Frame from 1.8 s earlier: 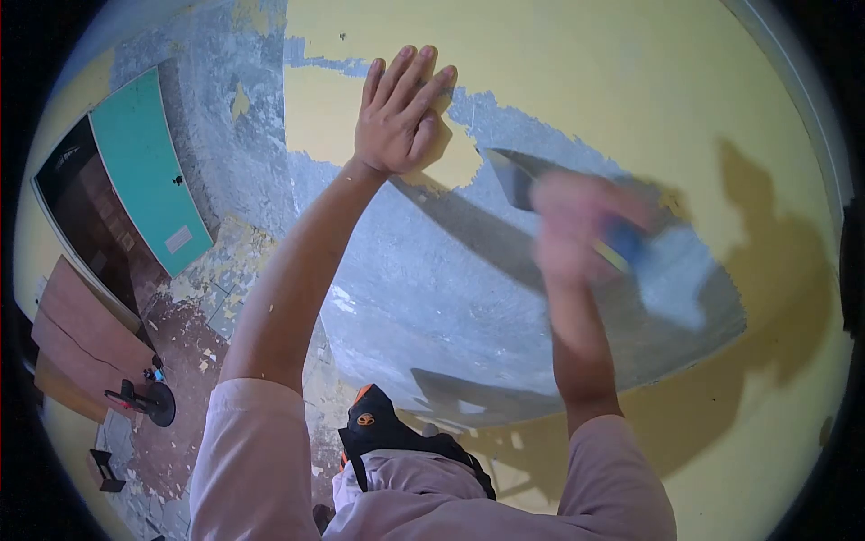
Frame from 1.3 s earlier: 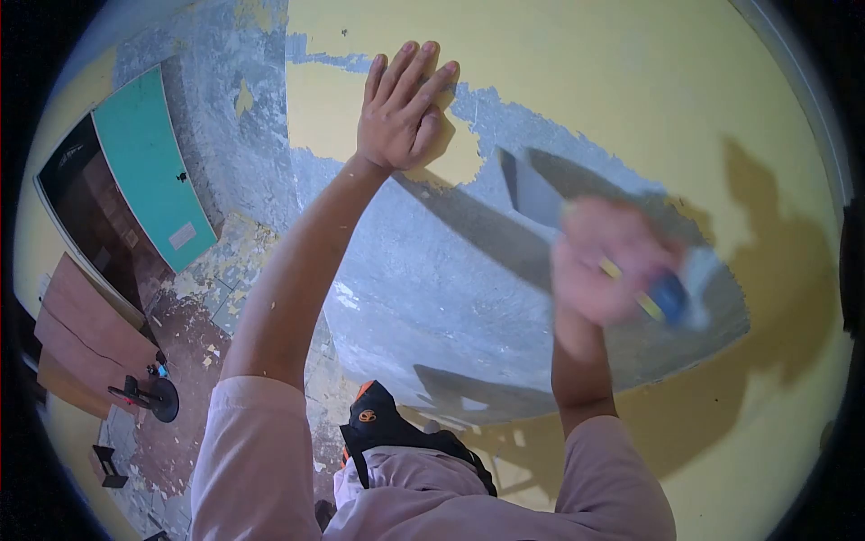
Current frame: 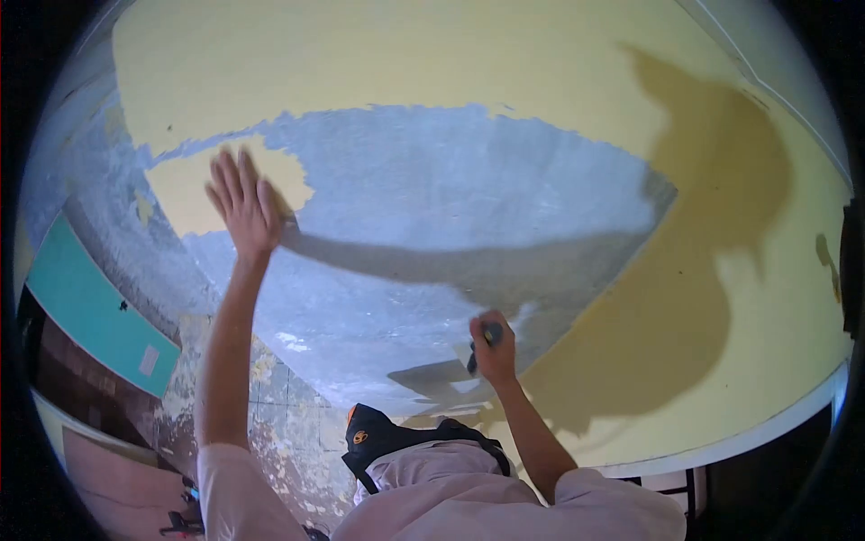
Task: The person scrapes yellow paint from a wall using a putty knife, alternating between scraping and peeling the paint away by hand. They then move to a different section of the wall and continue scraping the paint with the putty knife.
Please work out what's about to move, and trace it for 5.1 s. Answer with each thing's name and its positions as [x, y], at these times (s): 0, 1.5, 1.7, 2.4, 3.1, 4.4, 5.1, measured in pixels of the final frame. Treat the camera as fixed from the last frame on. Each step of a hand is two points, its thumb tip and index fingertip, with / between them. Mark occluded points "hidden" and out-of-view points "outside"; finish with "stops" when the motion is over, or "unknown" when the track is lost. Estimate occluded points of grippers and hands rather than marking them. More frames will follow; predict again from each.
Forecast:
putty knife with blue handle: [481, 349] [516, 319] [516, 275] [500, 215] [513, 151] [505, 268] [543, 208]
left hand: [262, 183]/[241, 150] [513, 298]/[524, 300] [513, 230]/[532, 241] [491, 170]/[506, 191] [514, 100]/[524, 142] [505, 237]/[513, 252] [540, 167]/[524, 183]
right hand: [473, 320]/[480, 330] [515, 366]/[509, 356] [520, 312]/[505, 318] [495, 259]/[479, 258] [512, 194]/[487, 206] [499, 307]/[486, 305] [543, 247]/[524, 257]

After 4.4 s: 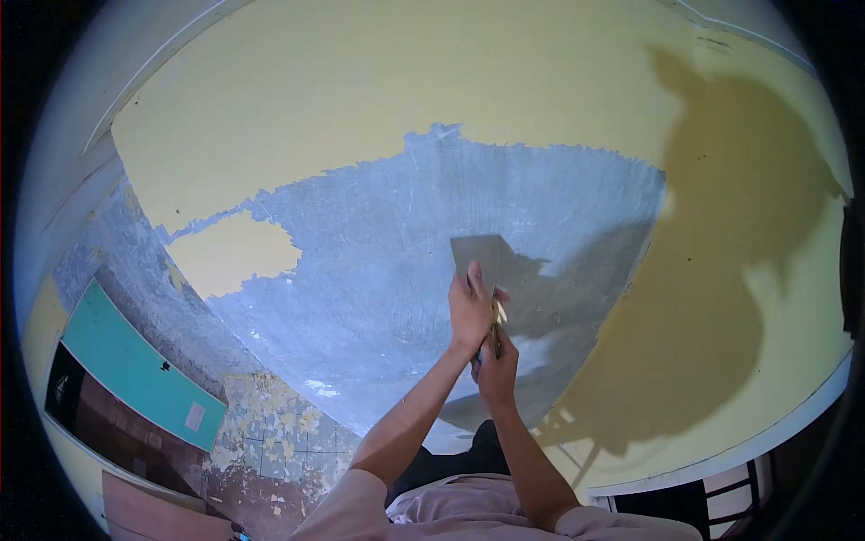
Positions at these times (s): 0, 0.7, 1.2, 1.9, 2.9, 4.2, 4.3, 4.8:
putty knife with blue handle: [485, 292] [502, 227] [518, 150] [500, 337] [508, 247] [450, 271] [434, 215] [357, 163]
left hand: [476, 262]/[491, 275] [490, 188]/[485, 206] [522, 120]/[521, 126] [490, 314]/[495, 323] [516, 238]/[497, 235] [437, 244]/[444, 263] [423, 187]/[430, 207] [343, 135]/[349, 153]
right hand: [485, 330]/[476, 331] [504, 265]/[492, 279] [520, 184]/[503, 201] [504, 367]/[495, 378] [512, 289]/[496, 290] [454, 318]/[450, 314] [433, 265]/[431, 272] [357, 218]/[365, 227]

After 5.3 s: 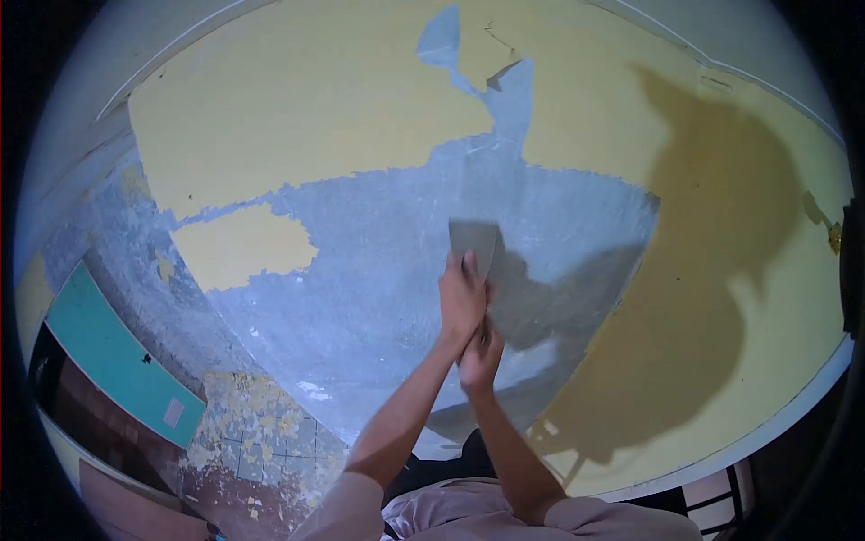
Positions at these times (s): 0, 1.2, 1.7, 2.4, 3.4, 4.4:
putty knife with blue handle: [477, 276] [566, 131] [539, 273] [608, 157] [577, 270] [589, 274]
left hand: [472, 252]/[471, 268] [571, 115]/[560, 114] [538, 250]/[538, 258] [627, 150]/[610, 146] [575, 241]/[573, 249] [592, 250]/[590, 259]
right hand: [477, 320]/[469, 310] [584, 160]/[563, 184] [544, 306]/[525, 310] [620, 196]/[603, 199] [584, 297]/[572, 308] [593, 301]/[576, 309]

